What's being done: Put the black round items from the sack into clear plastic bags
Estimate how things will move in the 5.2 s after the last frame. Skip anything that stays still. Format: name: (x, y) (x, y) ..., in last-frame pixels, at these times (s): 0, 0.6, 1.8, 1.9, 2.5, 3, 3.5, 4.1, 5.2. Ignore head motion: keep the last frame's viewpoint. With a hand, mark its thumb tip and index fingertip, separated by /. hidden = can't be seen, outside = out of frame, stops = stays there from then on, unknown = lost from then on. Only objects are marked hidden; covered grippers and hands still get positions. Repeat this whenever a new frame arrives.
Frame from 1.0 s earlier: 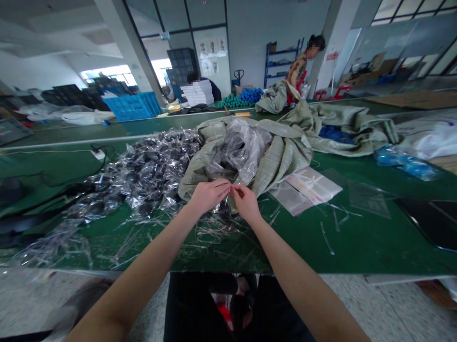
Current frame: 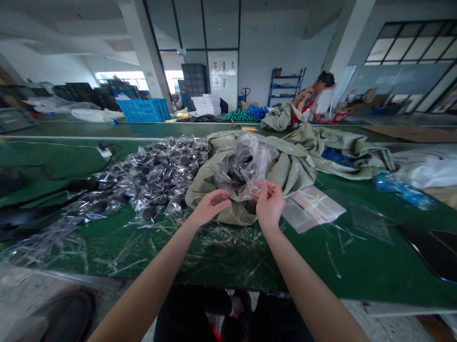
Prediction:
clear plastic bag with black round item: (250, 200) (238, 197) (239, 205) (239, 206) (239, 206) (238, 208) (238, 208) (239, 208) (215, 174)
left hand: (229, 202)/(229, 197) (231, 191)/(232, 199) (229, 200)/(227, 205) (229, 201)/(226, 206) (230, 210)/(227, 208) (231, 212)/(227, 210) (230, 212)/(228, 210) (233, 210)/(232, 209) (215, 174)/(209, 175)
right hand: (263, 183)/(263, 184) (246, 191)/(246, 190) (251, 195)/(250, 192) (252, 193)/(253, 193) (247, 207)/(249, 199) (248, 211)/(248, 201) (248, 212)/(248, 202) (246, 212)/(249, 201) (251, 190)/(251, 193)

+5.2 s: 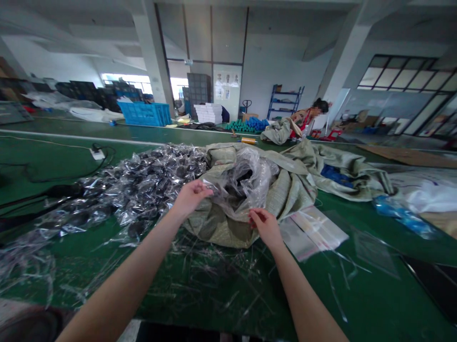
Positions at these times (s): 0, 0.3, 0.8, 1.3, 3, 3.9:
clear plastic bag with black round item: (212, 190) (185, 164) hidden hidden hidden hidden
clear plastic bag: hidden hidden (294, 235) (291, 235) (239, 220) (244, 205)
left hand: (212, 191)/(205, 191) (185, 165)/(182, 165) (245, 185)/(247, 184) (244, 187)/(241, 182) (231, 197)/(241, 209) (241, 212)/(237, 206)
right hand: (250, 211)/(249, 213) (273, 216)/(275, 216) (288, 235)/(286, 237) (290, 226)/(292, 226) (253, 202)/(249, 201) (246, 211)/(244, 212)

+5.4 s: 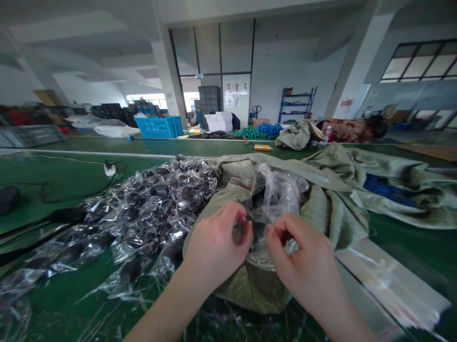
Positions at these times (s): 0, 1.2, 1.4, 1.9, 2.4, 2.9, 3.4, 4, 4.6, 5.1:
black round item: hidden (249, 243) (250, 242) (255, 229) (252, 223) (253, 219) (253, 221) (253, 216) (256, 220) (260, 206)
clear plastic bag: (260, 237) (233, 222) (230, 215) (236, 218) (237, 222) (239, 218) (235, 212) (238, 203) (237, 196) (254, 199)
left hand: (247, 224)/(246, 223) (216, 211)/(213, 219) (214, 210)/(212, 214) (227, 215)/(226, 215) (236, 214)/(233, 217) (241, 217)/(238, 219) (242, 216)/(238, 217) (245, 216)/(241, 217) (250, 218)/(246, 219) (250, 218)/(241, 219)
right hand: (272, 229)/(280, 248) (256, 233)/(256, 236) (254, 247)/(251, 241) (254, 233)/(261, 226) (251, 233)/(251, 217) (249, 228)/(254, 213) (250, 231)/(249, 216) (253, 224)/(254, 214) (252, 228)/(251, 217) (261, 217)/(266, 207)

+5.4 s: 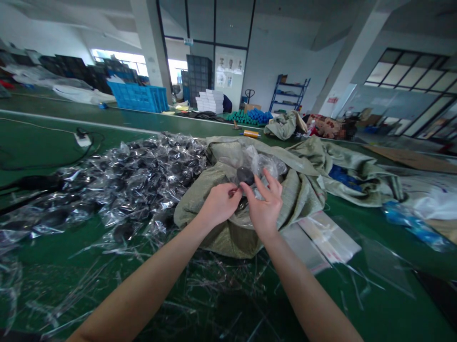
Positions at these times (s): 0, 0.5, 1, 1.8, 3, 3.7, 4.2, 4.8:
black round item: (245, 177) (246, 178) (242, 183) (244, 178) (246, 217) (230, 243) stops
clear plastic bag: (241, 172) (241, 176) (233, 179) (235, 184) (246, 214) (233, 238) (234, 236) (235, 233)
left hand: (241, 190)/(239, 201) (245, 194)/(237, 205) (236, 185)/(235, 186) (247, 198)/(243, 211) (238, 204)/(236, 207) (229, 221)/(231, 233) (239, 222)/(236, 221) (234, 216)/(234, 218)
right hand: (245, 185)/(251, 175) (247, 185)/(251, 174) (240, 190)/(241, 179) (245, 186)/(250, 174) (255, 201)/(257, 191) (246, 230)/(249, 229) (239, 232)/(241, 231) (244, 230)/(244, 229)

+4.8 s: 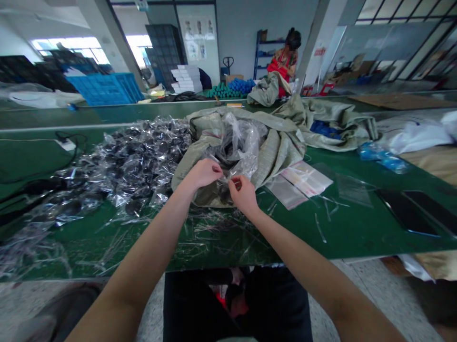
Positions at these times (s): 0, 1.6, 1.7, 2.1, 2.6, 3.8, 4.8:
left hand: (221, 174)/(222, 176) (208, 172)/(211, 174) unknown
right hand: (230, 182)/(231, 182) (234, 180)/(234, 181) (234, 180)/(235, 182) (235, 179)/(236, 180) (236, 179)/(236, 179) (239, 179)/(234, 180) (241, 176)/(238, 177)

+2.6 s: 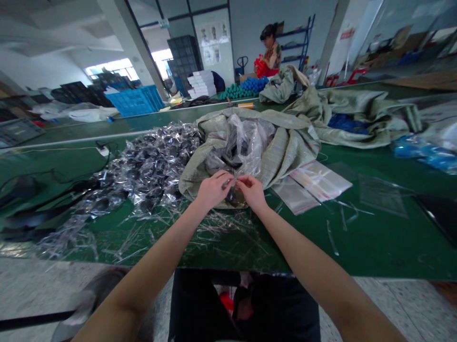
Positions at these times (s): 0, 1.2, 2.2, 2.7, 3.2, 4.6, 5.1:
clear plastic bag: (233, 193) (233, 189) (229, 184) (231, 189) (231, 192) (225, 192) (224, 193)
left hand: (231, 181)/(233, 180) (233, 175)/(236, 175) (200, 157)/(203, 160) (210, 175)/(209, 176) (228, 191)/(227, 192) (213, 184)/(214, 187) (213, 183)/(213, 187)
right hand: (237, 182)/(238, 181) (240, 181)/(235, 182) (241, 179)/(238, 179) (243, 177)/(241, 177) (240, 178)/(239, 177) (235, 183)/(237, 185) (231, 193)/(232, 193)

